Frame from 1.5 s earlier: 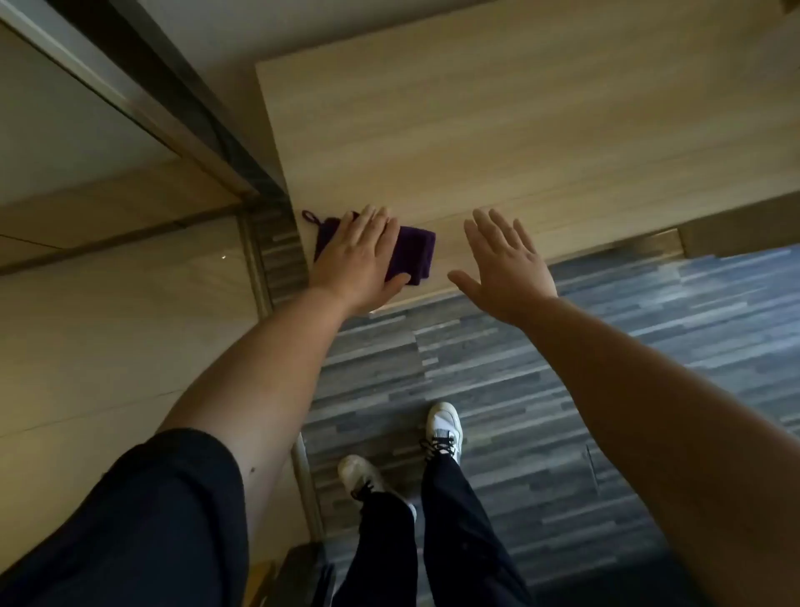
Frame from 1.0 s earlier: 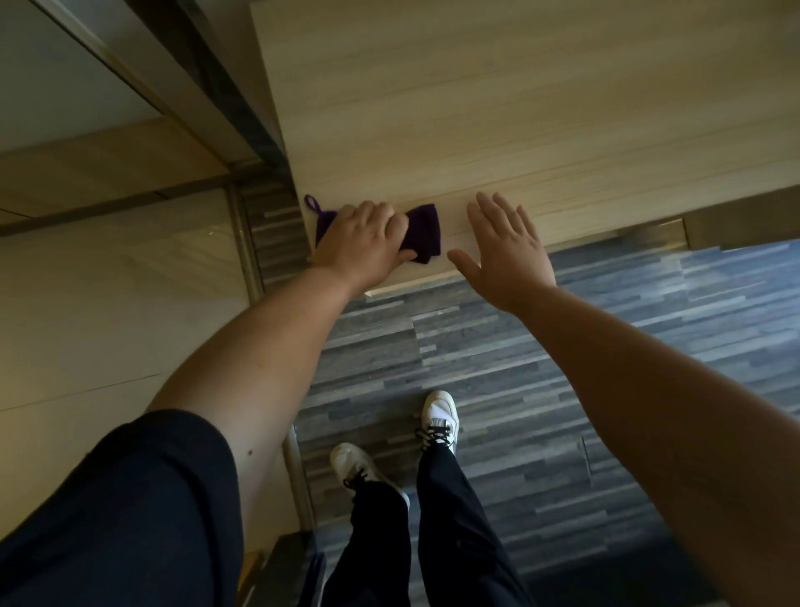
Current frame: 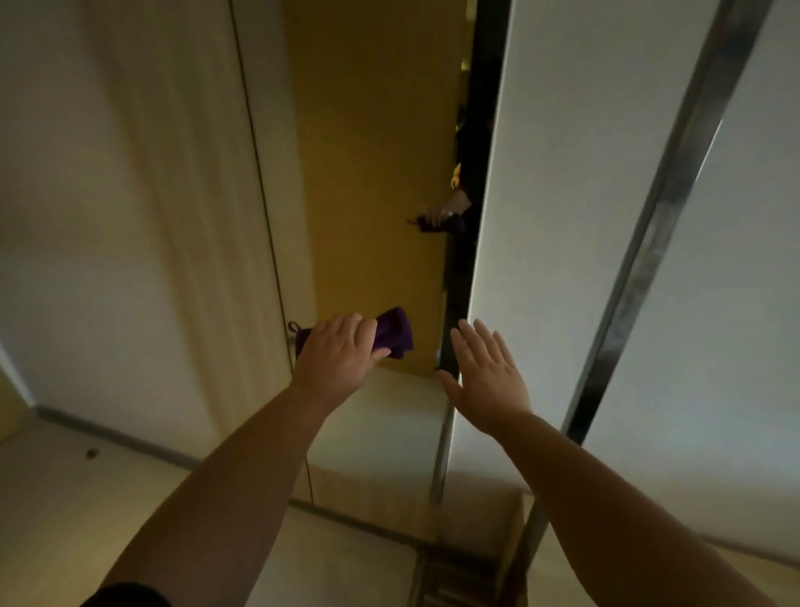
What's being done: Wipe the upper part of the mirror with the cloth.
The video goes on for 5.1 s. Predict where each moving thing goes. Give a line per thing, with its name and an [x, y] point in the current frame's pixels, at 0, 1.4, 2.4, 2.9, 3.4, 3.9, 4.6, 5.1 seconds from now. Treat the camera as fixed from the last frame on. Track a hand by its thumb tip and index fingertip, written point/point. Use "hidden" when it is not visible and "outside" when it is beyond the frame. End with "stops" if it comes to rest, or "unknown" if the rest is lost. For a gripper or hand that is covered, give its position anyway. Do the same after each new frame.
purple cloth: [356, 337] [281, 54] outside [293, 171] outside outside [333, 166] outside
left hand: [385, 345]/[361, 332] [298, 60]/[282, 42] outside [310, 186]/[308, 157] outside outside [354, 177]/[354, 153] outside
right hand: [439, 366]/[455, 322] [349, 72]/[365, 37] [350, 56]/[370, 14] [360, 54]/[366, 17] [409, 52]/[428, 13] [411, 54]/[427, 16] [427, 44]/[450, 6] [444, 57]/[468, 18]

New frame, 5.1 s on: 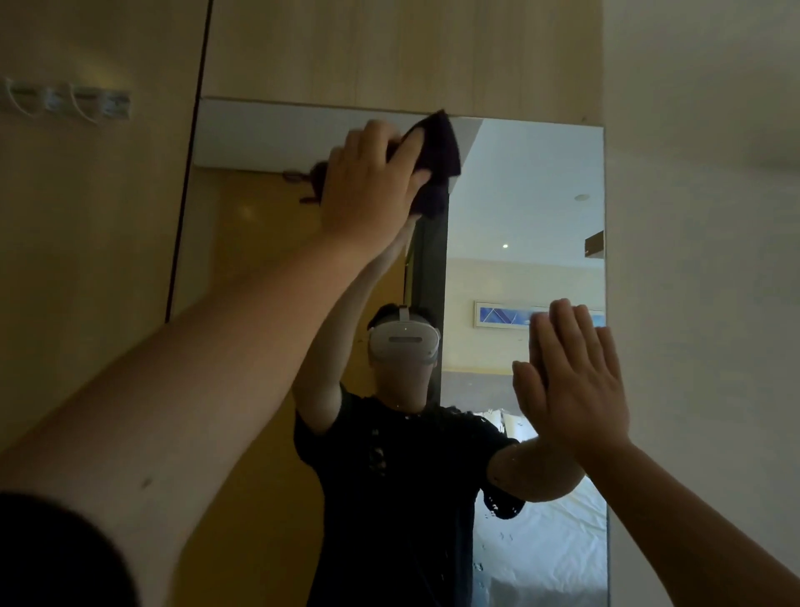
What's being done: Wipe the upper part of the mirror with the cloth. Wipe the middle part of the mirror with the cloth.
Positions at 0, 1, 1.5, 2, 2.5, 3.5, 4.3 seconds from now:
purple cloth: [388, 165] [397, 486] [492, 195] [511, 432] [546, 254] [503, 578] outside
left hand: [419, 168]/[406, 138] [441, 508]/[443, 463] [527, 197]/[513, 168] [543, 456]/[538, 413] [582, 259]/[567, 228] [545, 600]/[543, 554] outside/[157, 561]
right hand: [523, 358]/[543, 314] [553, 367]/[556, 332] [583, 361]/[581, 323] [642, 369]/[658, 333] [639, 373]/[662, 333] [637, 422]/[644, 386] outside/[297, 592]

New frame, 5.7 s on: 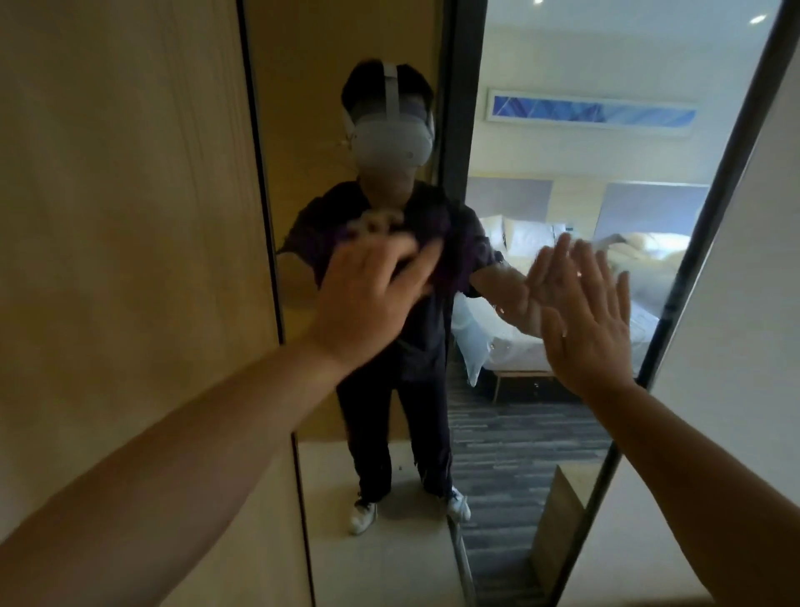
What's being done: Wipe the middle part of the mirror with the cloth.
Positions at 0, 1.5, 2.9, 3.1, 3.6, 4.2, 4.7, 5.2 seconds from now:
purple cloth: [402, 259] [585, 156] [622, 340] [592, 431] [520, 426] [364, 423] [352, 474] [364, 455]
left hand: [422, 272]/[430, 236] [619, 170]/[626, 135] [641, 344]/[658, 328] [607, 440]/[630, 425] [550, 433]/[548, 410] [393, 425]/[397, 401] [374, 473]/[375, 461] [388, 456]/[387, 439]
right hand: [548, 301]/[568, 250] [627, 299]/[649, 258] [702, 293]/[735, 251] [706, 296]/[732, 255] [656, 394]/[680, 351] [487, 478]/[507, 420] [447, 520]/[460, 480] [448, 480]/[471, 447]

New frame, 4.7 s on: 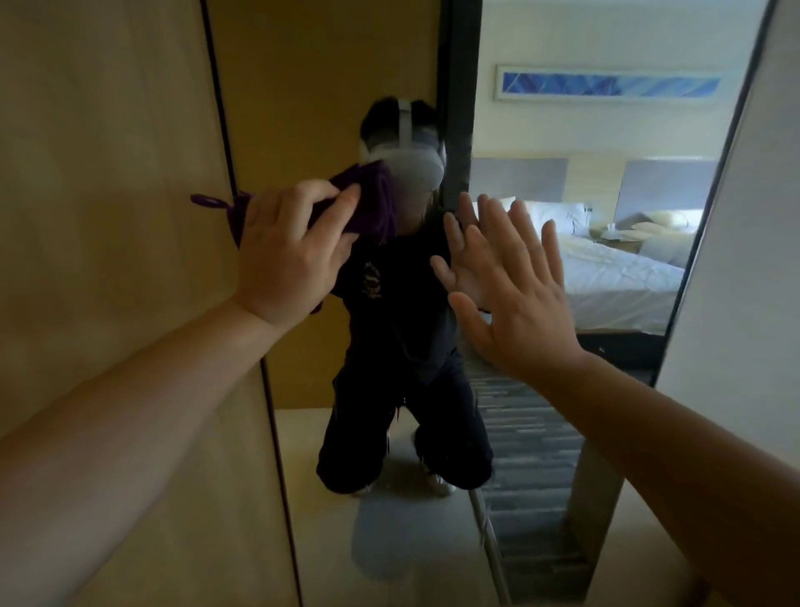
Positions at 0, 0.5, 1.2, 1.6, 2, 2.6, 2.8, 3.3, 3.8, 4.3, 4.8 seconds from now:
purple cloth: [312, 210] [326, 165] [321, 261] [338, 401] [345, 327] [417, 186] [417, 323] [412, 386] [511, 30] [500, 320] [493, 394]
left hand: [346, 220]/[345, 186] [363, 171]/[359, 132] [351, 270]/[351, 239] [370, 410]/[375, 388] [377, 333]/[377, 303] [448, 203]/[449, 163] [443, 333]/[453, 306] [437, 395]/[449, 374] [547, 49]/outside [517, 321]/[534, 297] [512, 399]/[531, 379]
right hand: [454, 282]/[473, 220] [457, 271]/[489, 213] [457, 273]/[489, 214] [490, 272]/[525, 210] [526, 275]/[560, 219] [527, 277]/[561, 220] [527, 276]/[563, 219] [587, 274]/[625, 223] [594, 277]/[623, 228] [593, 275]/[626, 226] [636, 281]/[666, 234]

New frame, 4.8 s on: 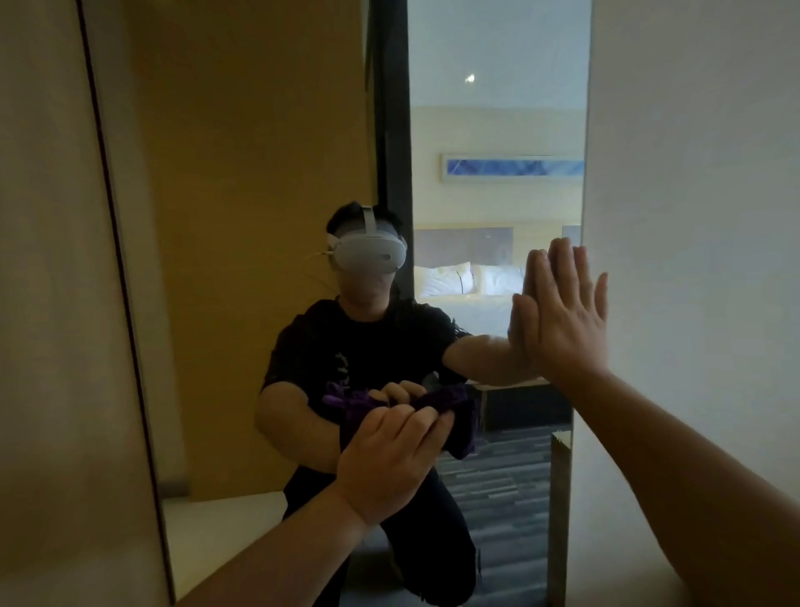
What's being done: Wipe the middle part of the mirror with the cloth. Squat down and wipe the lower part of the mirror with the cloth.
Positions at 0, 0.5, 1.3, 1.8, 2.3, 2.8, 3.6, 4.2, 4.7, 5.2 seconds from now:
purple cloth: [409, 427] [430, 114] [464, 428] [483, 355] [517, 165] [530, 393] [415, 537] [190, 539] [247, 513] outside
left hand: [431, 431]/[446, 407] [464, 120]/[459, 89] [482, 424]/[501, 405] [510, 356]/[515, 333] [547, 178]/[542, 146] [553, 398]/[568, 374] [434, 526]/[445, 503] [239, 537]/[229, 505] [270, 511]/[279, 493] outside
right hand: [526, 294]/[547, 250] [528, 297]/[545, 254] [602, 314]/[614, 282] [599, 330]/[623, 292] [599, 331]/[625, 294] [601, 332]/[623, 295] [522, 404]/[538, 355] [337, 515]/[339, 465] [343, 503]/[341, 462] [340, 507]/[338, 463]

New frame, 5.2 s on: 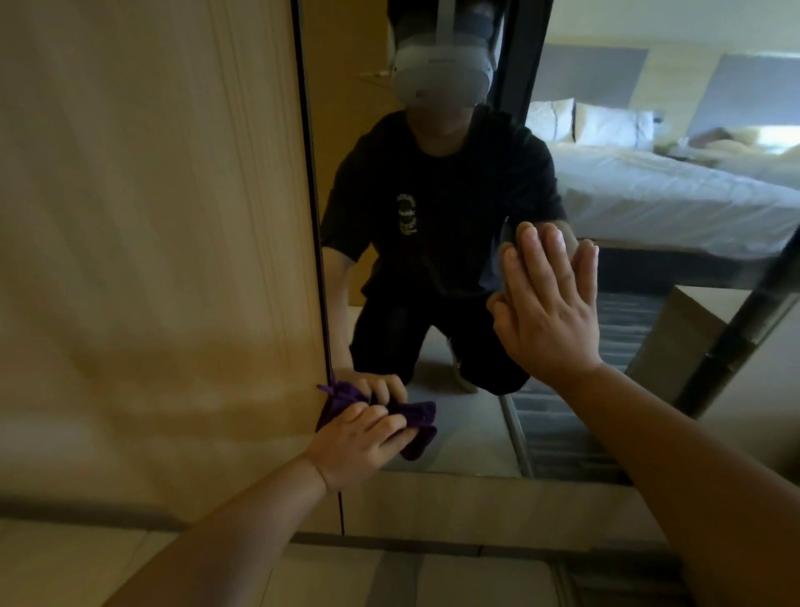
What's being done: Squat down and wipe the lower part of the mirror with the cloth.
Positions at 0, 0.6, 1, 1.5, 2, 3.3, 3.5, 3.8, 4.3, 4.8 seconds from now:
purple cloth: [379, 428] [502, 190] [471, 360] [476, 351] [616, 198] [665, 253] [586, 371] [580, 385] outside [695, 351]
left hand: [389, 432]/[416, 422] [522, 193]/[549, 167] [486, 363]/[512, 351] [495, 353]/[520, 336] [642, 207]/[674, 182] [689, 264]/[721, 245] [599, 378]/[628, 365] [595, 393]/[624, 380] outside [724, 366]/[742, 351]
right hand: [502, 288]/[513, 237] [608, 288]/[639, 233] [611, 290]/[632, 243] [679, 293]/[729, 237] [677, 290]/[727, 241] [740, 298]/[783, 252] [740, 305]/[774, 255] [778, 304]/outside [792, 296]/outside [799, 302]/outside

